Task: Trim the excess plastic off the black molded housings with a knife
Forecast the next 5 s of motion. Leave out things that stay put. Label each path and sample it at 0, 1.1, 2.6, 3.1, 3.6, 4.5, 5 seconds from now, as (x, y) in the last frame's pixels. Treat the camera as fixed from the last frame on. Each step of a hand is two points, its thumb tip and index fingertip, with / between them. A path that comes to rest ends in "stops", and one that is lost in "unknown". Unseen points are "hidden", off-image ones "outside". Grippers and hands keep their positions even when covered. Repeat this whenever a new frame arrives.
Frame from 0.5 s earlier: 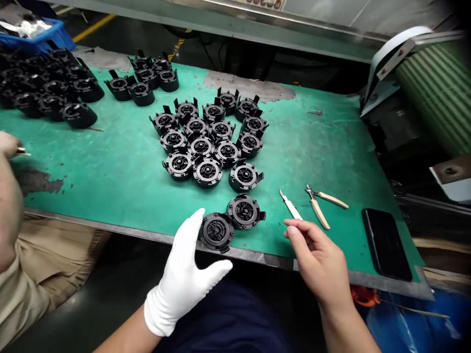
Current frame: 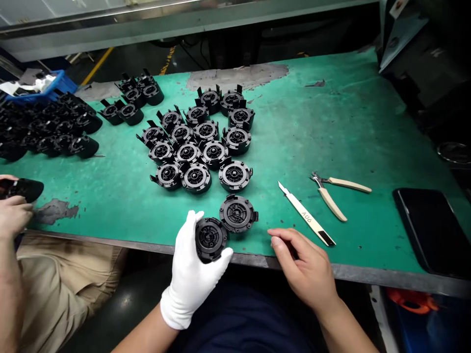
black round molded housing: (210, 238) (226, 300) (101, 145) stops
black round molded housing: (238, 214) (238, 214) (238, 214) (238, 214) (238, 214) (243, 229) (242, 236)
cream-handled trimming knife: (307, 215) (307, 215) (307, 215) (307, 215) (307, 215) (308, 211) (283, 239)
left hand: (224, 248)/(191, 214) (212, 346)/(216, 233) (137, 207)/(143, 205) (149, 194)/(145, 181) (201, 238)/(210, 225) (247, 243)/(240, 205) (249, 252)/(243, 213)

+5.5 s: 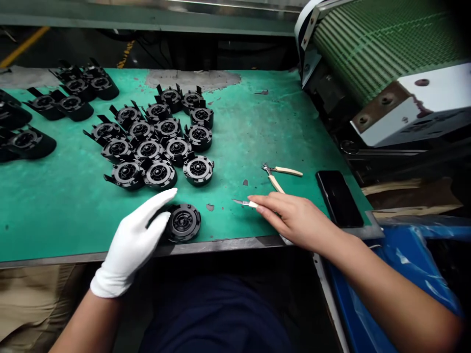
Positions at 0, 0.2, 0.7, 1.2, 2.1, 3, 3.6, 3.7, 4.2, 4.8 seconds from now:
black round molded housing: (183, 223) (181, 225) (181, 223) (168, 210) (193, 224) (197, 223) (197, 223) (198, 223) (208, 224) (210, 224)
cream-handled trimming knife: (253, 205) (233, 216) (225, 202) (228, 206) (234, 213) (221, 225) (220, 227) (220, 227) (242, 219) (226, 227)
left hand: (172, 214)/(176, 192) (192, 241)/(171, 195) (188, 233)/(178, 196) (172, 229)/(149, 190) (193, 240)/(184, 194) (212, 235)/(195, 197) (212, 235)/(194, 196) (212, 234)/(194, 197) (218, 253)/(215, 196) (225, 238)/(202, 198)
right hand: (261, 209)/(250, 200) (241, 222)/(229, 212) (238, 207)/(232, 197) (234, 211)/(224, 201) (240, 218)/(231, 210) (230, 230)/(222, 219) (229, 234)/(223, 219) (228, 235)/(222, 219) (250, 226)/(238, 212) (234, 230)/(226, 220)

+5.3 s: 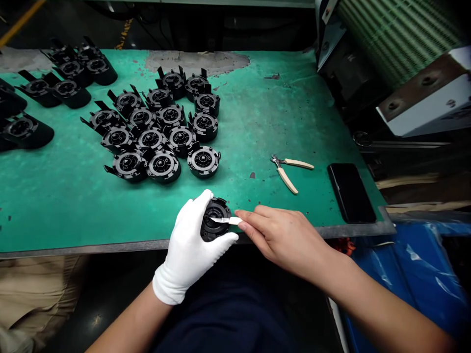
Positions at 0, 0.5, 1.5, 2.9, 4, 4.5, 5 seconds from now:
cream-handled trimming knife: (235, 221) (239, 224) (235, 220) (238, 221) (245, 217) (237, 210) (242, 224)
right hand: (243, 226)/(237, 217) (246, 230)/(237, 228) (246, 226)/(236, 221) (229, 231)/(220, 212) (234, 227)/(243, 228) (250, 211)/(239, 204) (254, 229)/(242, 221)

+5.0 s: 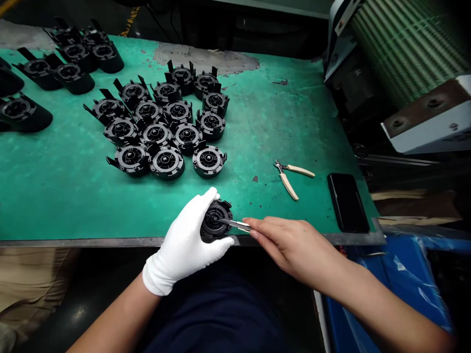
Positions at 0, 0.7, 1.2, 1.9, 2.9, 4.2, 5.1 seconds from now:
cream-handled trimming knife: (243, 227) (236, 217) (249, 217) (252, 231) (239, 225) (234, 242) (234, 222)
left hand: (228, 237)/(215, 192) (223, 236)/(200, 201) (231, 235)/(208, 191) (235, 234)/(214, 195) (219, 242)/(197, 191) (228, 239)/(204, 199) (227, 236)/(206, 199)
right hand: (256, 232)/(243, 224) (242, 223)/(231, 209) (260, 224)/(246, 214) (260, 239)/(247, 227) (247, 227)/(233, 219) (245, 252)/(229, 238) (245, 229)/(236, 213)

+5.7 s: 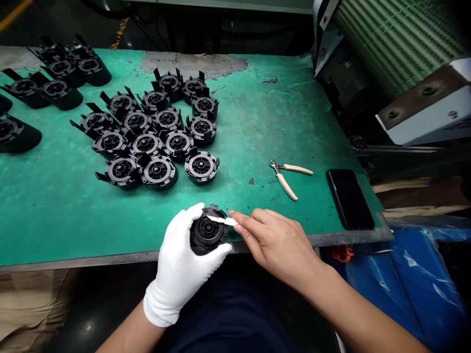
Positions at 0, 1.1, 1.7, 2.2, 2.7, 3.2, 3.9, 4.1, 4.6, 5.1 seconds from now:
black round molded housing: (208, 230) (208, 229) (197, 231) (198, 229) (203, 235) (203, 236) (204, 235) (207, 235) (200, 226) (208, 229)
cream-handled trimming knife: (230, 222) (240, 236) (238, 235) (232, 227) (236, 249) (231, 252) (223, 251) (226, 252) (244, 229) (234, 220)
left hand: (221, 241)/(201, 209) (233, 239)/(207, 215) (208, 252)/(198, 200) (204, 248)/(202, 200) (222, 253)/(198, 211) (222, 254)/(197, 210) (222, 254)/(199, 210) (223, 257)/(203, 207) (217, 243)/(187, 199) (217, 241)/(204, 198)
right hand: (238, 227)/(229, 214) (249, 245)/(242, 229) (248, 239)/(237, 224) (240, 232)/(232, 221) (250, 259)/(234, 244) (243, 264)/(226, 244) (237, 264)/(221, 246) (239, 263)/(223, 253) (252, 232)/(238, 223) (243, 224)/(235, 215)

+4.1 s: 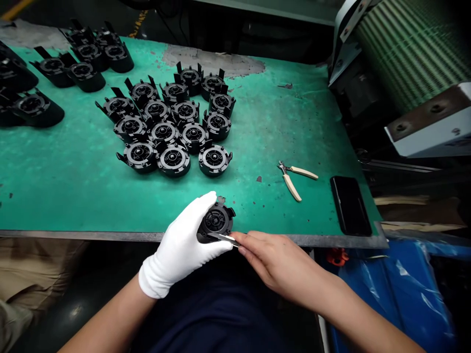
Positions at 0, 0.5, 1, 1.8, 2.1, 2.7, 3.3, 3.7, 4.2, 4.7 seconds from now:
black round molded housing: (216, 222) (211, 213) (218, 216) (221, 217) (222, 218) (223, 218) (211, 214) (213, 213) (214, 213) (210, 213)
cream-handled trimming knife: (231, 240) (250, 221) (241, 212) (239, 217) (239, 213) (242, 211) (235, 227) (232, 229) (230, 224) (248, 227)
left hand: (229, 243)/(216, 195) (224, 230)/(201, 186) (224, 229)/(217, 187) (232, 228)/(216, 189) (232, 227)/(217, 190) (234, 225)/(215, 190) (221, 229)/(207, 187) (221, 228)/(213, 185) (220, 229)/(218, 183) (223, 228)/(203, 186)
right hand: (243, 250)/(228, 241) (259, 224)/(245, 215) (251, 215)/(242, 208) (246, 222)/(239, 211) (246, 219)/(240, 208) (250, 216)/(243, 207) (245, 234)/(233, 221) (243, 235)/(230, 225) (242, 230)/(230, 223) (247, 233)/(236, 237)

